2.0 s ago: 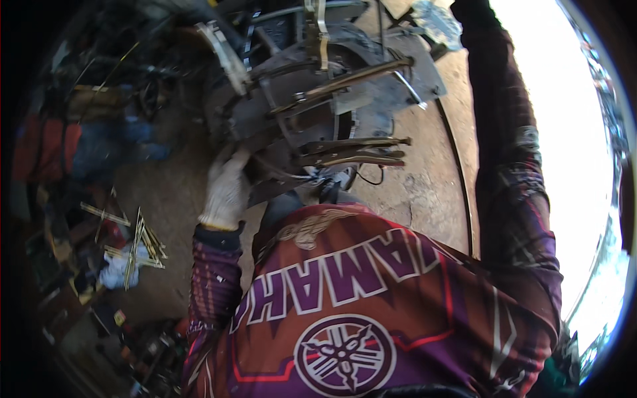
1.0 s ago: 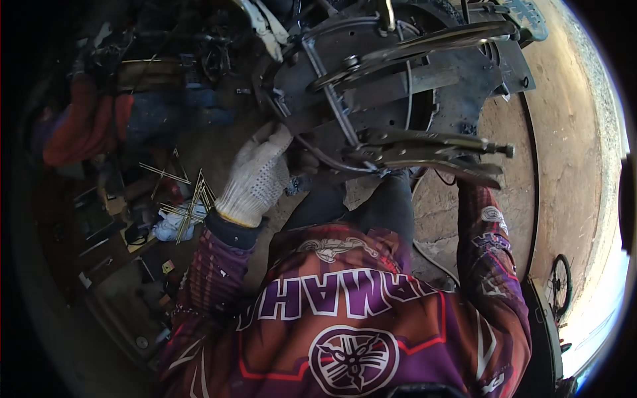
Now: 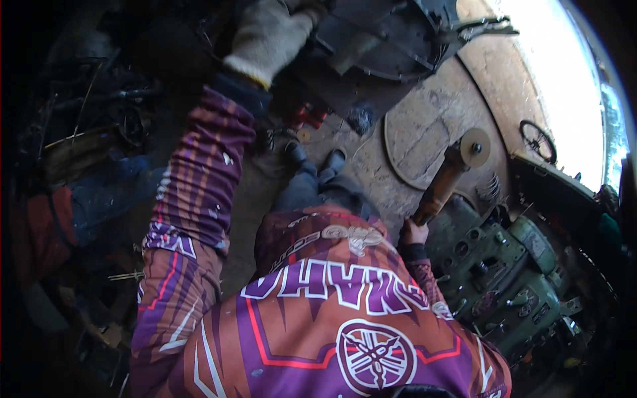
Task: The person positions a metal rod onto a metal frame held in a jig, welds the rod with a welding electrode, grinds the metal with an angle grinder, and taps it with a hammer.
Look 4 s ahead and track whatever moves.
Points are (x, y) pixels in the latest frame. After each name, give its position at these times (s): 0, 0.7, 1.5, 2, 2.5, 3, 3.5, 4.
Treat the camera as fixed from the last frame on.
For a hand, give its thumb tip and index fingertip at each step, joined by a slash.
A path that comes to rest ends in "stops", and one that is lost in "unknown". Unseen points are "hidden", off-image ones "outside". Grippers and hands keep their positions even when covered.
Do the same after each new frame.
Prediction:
orange angle grinder: (446, 179) (425, 174) (420, 220) (399, 237) (387, 249) (403, 207) (393, 196) (356, 216)
left hand: (318, 10)/(320, 4) (323, 9)/(321, 8) (409, 77)/(407, 63) (452, 95)/(442, 83) (362, 268)/(380, 233) (417, 262)/(421, 218) (425, 278)/(425, 211) (370, 296)/(379, 228)
right hand: (407, 216)/(410, 220) (399, 219)/(404, 221) (369, 243)/(370, 247) (345, 261)/(349, 262) (324, 262)/(328, 264) (338, 261)/(356, 239) (333, 272)/(350, 220) (302, 282)/(324, 242)

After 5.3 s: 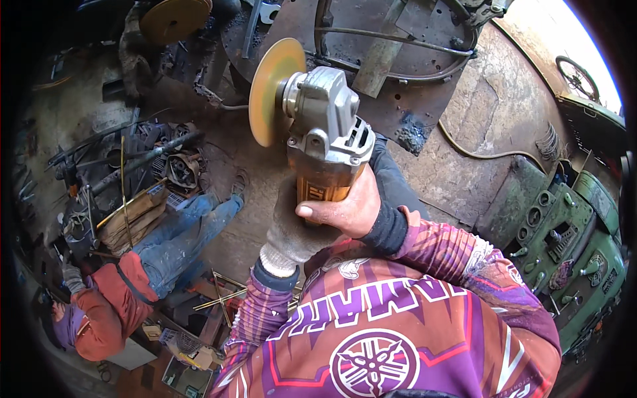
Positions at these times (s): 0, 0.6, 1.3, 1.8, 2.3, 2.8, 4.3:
orange angle grinder: (326, 154) (332, 145) (330, 143) (331, 143) (331, 140) (332, 145) (330, 135)
left hand: (341, 214)/(322, 172) (336, 218)/(314, 168) (335, 216)/(317, 166) (344, 211)/(323, 161) (340, 217)/(323, 162) (336, 220)/(318, 167) (332, 212)/(309, 161)
right hand: (305, 210)/(314, 145) (304, 195)/(319, 133) (301, 193)/(316, 132) (300, 194)/(316, 134) (299, 192)/(315, 132) (300, 196)/(317, 138) (301, 190)/(316, 131)

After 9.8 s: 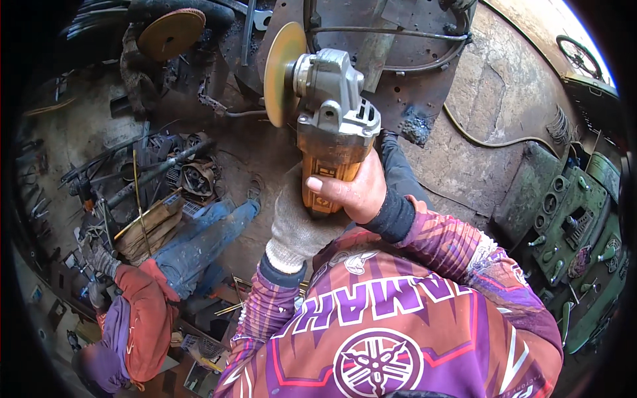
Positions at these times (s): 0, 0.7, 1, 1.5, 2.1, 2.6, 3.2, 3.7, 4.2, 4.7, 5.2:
orange angle grinder: (335, 133) (335, 119) (334, 122) (333, 116) (330, 117) (329, 135) (332, 122) (334, 116) (333, 120) (329, 121) (332, 127)
left hand: (354, 210)/(324, 161) (349, 202)/(318, 153) (349, 202)/(320, 158) (343, 196)/(321, 152) (345, 198)/(319, 152) (345, 206)/(314, 161) (347, 207)/(315, 156) (345, 200)/(316, 155) (346, 199)/(319, 155) (342, 199)/(308, 152) (344, 208)/(311, 159)
right hand: (311, 186)/(318, 134) (308, 172)/(314, 123) (309, 175)/(315, 126) (306, 170)/(313, 119) (308, 167)/(308, 122) (309, 184)/(314, 134) (306, 176)/(313, 129) (306, 170)/(312, 121) (306, 171)/(313, 123) (303, 175)/(310, 123) (305, 182)/(313, 135)

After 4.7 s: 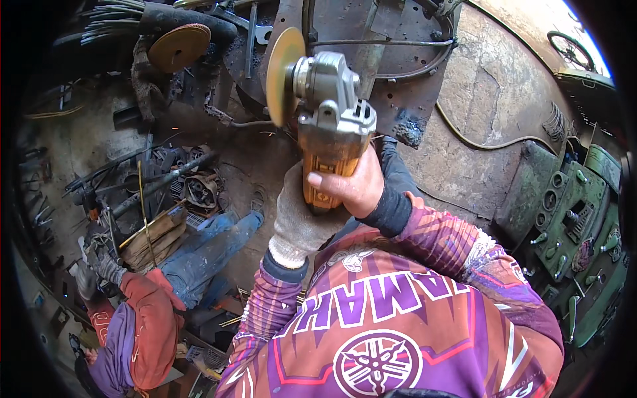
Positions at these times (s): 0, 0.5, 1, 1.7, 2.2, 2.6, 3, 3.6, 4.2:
orange angle grinder: (333, 129) (336, 134) (338, 127) (334, 125) (333, 126) (316, 155) (335, 138) (337, 123) (333, 123)
left hand: (348, 204)/(314, 159) (350, 212)/(317, 166) (353, 206)/(323, 160) (348, 200)/(324, 160) (346, 200)/(316, 159) (345, 215)/(319, 172) (352, 213)/(316, 168) (356, 201)/(326, 155) (347, 199)/(325, 159)
right hand: (312, 180)/(316, 131) (313, 187)/(319, 142) (315, 177)/(319, 132) (310, 173)/(317, 127) (310, 174)/(316, 128) (303, 200)/(301, 157) (312, 191)/(316, 147) (314, 173)/(318, 131) (309, 172)/(320, 129)

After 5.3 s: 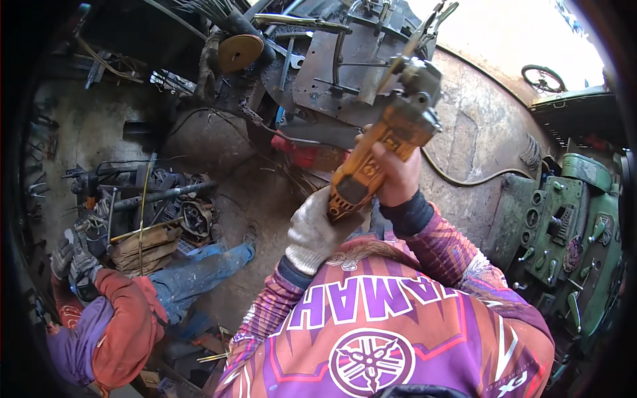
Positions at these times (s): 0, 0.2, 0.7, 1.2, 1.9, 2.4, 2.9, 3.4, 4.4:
orange angle grinder: (386, 147) (419, 163) (466, 154) (465, 130) (419, 97) (370, 68) (369, 66) (383, 61) (431, 69)
metal-handled hammer: hidden hidden hidden (379, 22) (379, 22) (379, 22) (379, 22) (368, 23) outside
left hand: (360, 219)/(342, 189) (382, 224)/(369, 196) (467, 187)/(461, 164) (475, 158)/(460, 142) (435, 108)/(418, 111) (383, 72)/(369, 87) (381, 68)/(368, 86) (394, 53)/(376, 72) (377, 93)/(369, 94)
right hand: (377, 148)/(373, 127) (427, 158)/(419, 138) (491, 148)/(470, 128) (471, 120)/(463, 115) (477, 125)/(473, 132) (500, 139)/(501, 145) (421, 50)/(422, 52) (384, 33)/(383, 30) outside

